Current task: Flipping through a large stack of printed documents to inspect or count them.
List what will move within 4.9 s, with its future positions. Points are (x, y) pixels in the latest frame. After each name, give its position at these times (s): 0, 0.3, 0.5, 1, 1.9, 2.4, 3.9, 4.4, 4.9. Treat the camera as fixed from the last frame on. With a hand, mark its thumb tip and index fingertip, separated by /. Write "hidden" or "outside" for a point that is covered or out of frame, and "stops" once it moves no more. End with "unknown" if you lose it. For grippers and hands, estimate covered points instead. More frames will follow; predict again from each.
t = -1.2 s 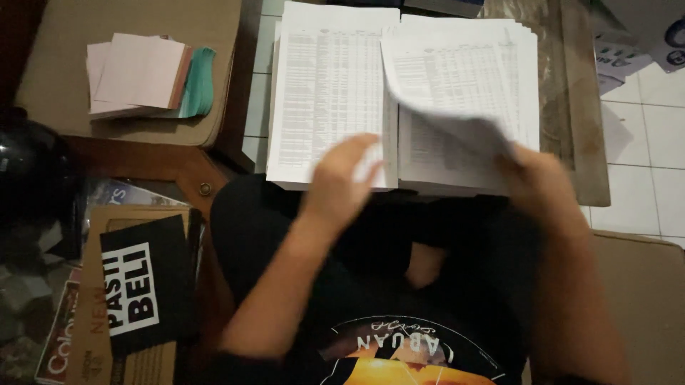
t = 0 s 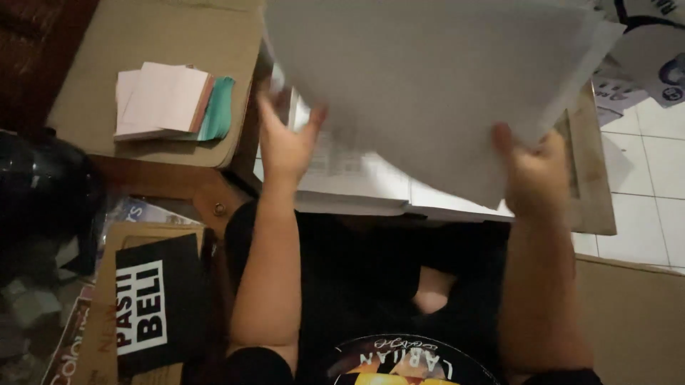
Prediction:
bundle of white printed sheets: (428, 86) (432, 137) (440, 120) (451, 121) (454, 99) (461, 140) (502, 94) (466, 121) (458, 101)
left hand: (323, 107)/(277, 86) (350, 119)/(347, 117) (342, 130)/(344, 108) (360, 124)/(327, 90) (375, 127)/(343, 108) (364, 137)/(347, 102) (380, 148)/(381, 108) (356, 117)/(346, 76) (371, 139)/(373, 114)
right hand: (492, 122)/(497, 115) (504, 152)/(505, 142) (514, 141)/(518, 131) (533, 143)/(546, 126) (515, 139)/(538, 129) (548, 152)/(558, 135) (510, 164)/(523, 142) (561, 149)/(600, 104) (505, 156)/(525, 135)

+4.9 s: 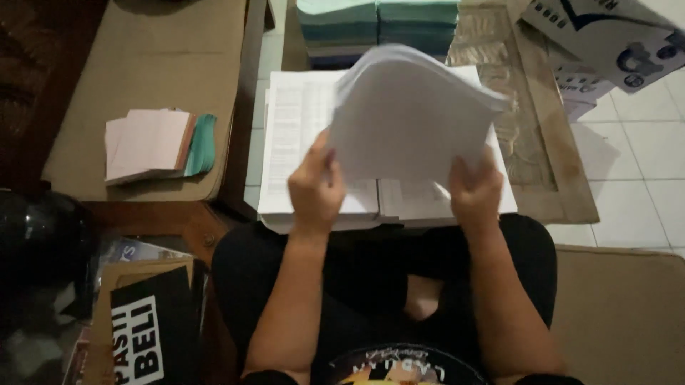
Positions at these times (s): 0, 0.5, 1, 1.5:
bundle of white printed sheets: (405, 115) (399, 146) stops
left hand: (331, 159)/(327, 137) (303, 157)/(268, 133) (300, 155)/(292, 139) (295, 168)/(263, 128)
right hand: (457, 160)/(474, 138) (494, 162)/(541, 128) (503, 154)/(523, 115) (500, 149)/(550, 108)

